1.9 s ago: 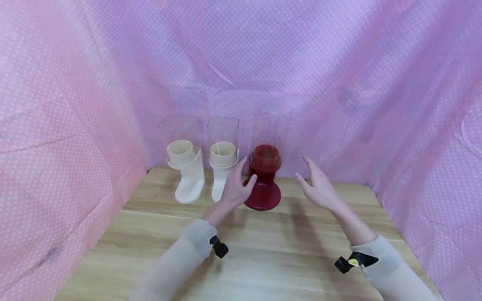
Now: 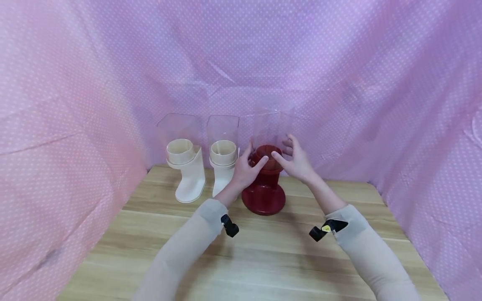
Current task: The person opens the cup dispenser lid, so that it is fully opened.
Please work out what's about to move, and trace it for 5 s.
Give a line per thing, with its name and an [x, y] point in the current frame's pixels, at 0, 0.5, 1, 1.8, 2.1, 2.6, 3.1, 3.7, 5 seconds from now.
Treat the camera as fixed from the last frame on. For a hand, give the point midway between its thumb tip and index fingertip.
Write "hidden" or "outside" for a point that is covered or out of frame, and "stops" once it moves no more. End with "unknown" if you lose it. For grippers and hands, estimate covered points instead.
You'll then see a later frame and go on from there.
dark red cup dispenser base: [267, 179] [269, 186] [267, 196] [263, 221] [263, 225] [265, 230] stops
clear cylindrical dispenser lid: [273, 135] [281, 135] [277, 144] [277, 165] [276, 170] [276, 177] stops
left hand: [258, 147] [263, 155] [255, 169] [252, 193] [251, 196] [252, 202] [250, 195] [258, 197] [259, 201]
right hand: [280, 143] [288, 150] [285, 163] [284, 187] [283, 190] stops

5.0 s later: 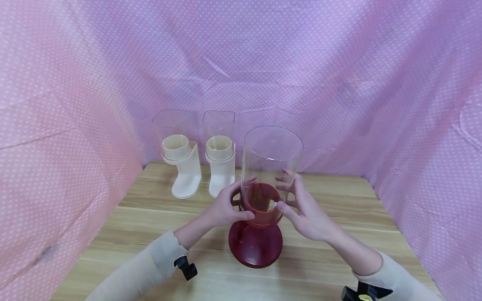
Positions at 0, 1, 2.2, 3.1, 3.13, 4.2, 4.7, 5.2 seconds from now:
left hand: [254, 196] [253, 196] [252, 208] [250, 204] [249, 204] [256, 205] stops
right hand: [278, 187] [278, 188] [280, 189] [270, 177] [270, 175] [267, 165] [268, 165] [271, 160]

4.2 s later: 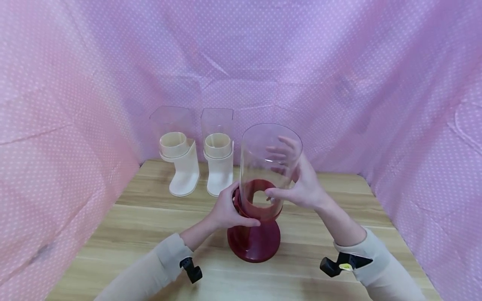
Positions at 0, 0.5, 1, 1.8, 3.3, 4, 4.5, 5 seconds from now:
clear cylindrical dispenser lid: [268, 169] [271, 169] [273, 165] [287, 150] [328, 127] [321, 141] [314, 155] [311, 165]
right hand: [269, 165] [270, 165] [273, 160] [293, 142] [327, 123] [323, 137] [315, 151] [312, 161]

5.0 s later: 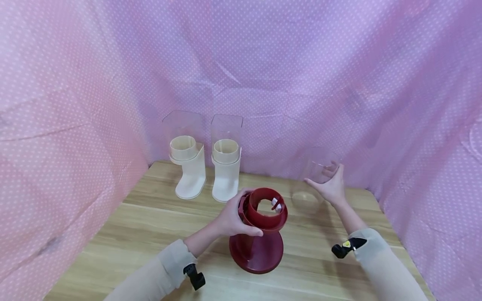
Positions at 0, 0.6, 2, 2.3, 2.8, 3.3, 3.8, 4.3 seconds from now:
dark red cup dispenser base: [260, 230] [259, 229] [262, 222] [263, 220] [264, 220] [263, 217] [261, 215] [261, 212]
left hand: [260, 214] [261, 212] [258, 199] [255, 195] [264, 200] [265, 201] [264, 190] [272, 185]

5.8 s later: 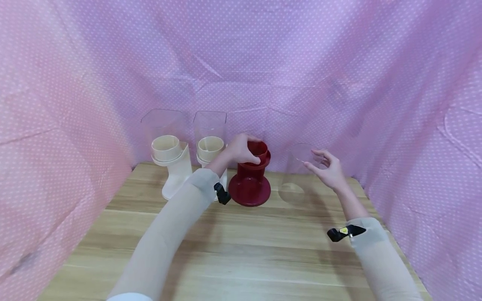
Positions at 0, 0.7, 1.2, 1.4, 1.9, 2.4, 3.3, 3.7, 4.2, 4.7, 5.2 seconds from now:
white cup dispenser with clear lid: [212, 156] [212, 156] [212, 156] [212, 156] [212, 156] [211, 157] [217, 166] [241, 175] [256, 194] [253, 204] [252, 203]
left hand: [260, 151] [257, 145] [203, 127] [199, 130] [198, 136] [199, 137] [208, 138] [230, 152] [245, 176] [244, 189] [234, 179]
right hand: [309, 158] [306, 145] [259, 134] [243, 131] [223, 130] [219, 134] [232, 135] [260, 147] [277, 172] [273, 185] [271, 185]

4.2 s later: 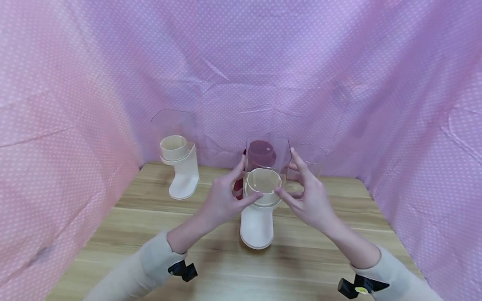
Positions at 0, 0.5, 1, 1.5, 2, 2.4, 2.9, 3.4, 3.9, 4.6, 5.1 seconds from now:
white cup dispenser with clear lid: [263, 191] [260, 201] stops
left hand: [252, 175] [251, 187] [241, 178] [242, 187] [243, 188] [243, 192] [244, 195] [250, 200] [249, 195] [246, 193] [251, 203]
right hand: [284, 171] [280, 183] [278, 184] [279, 175] [288, 174] [282, 172] [288, 174] [280, 182] [282, 179] [279, 179] [253, 164]

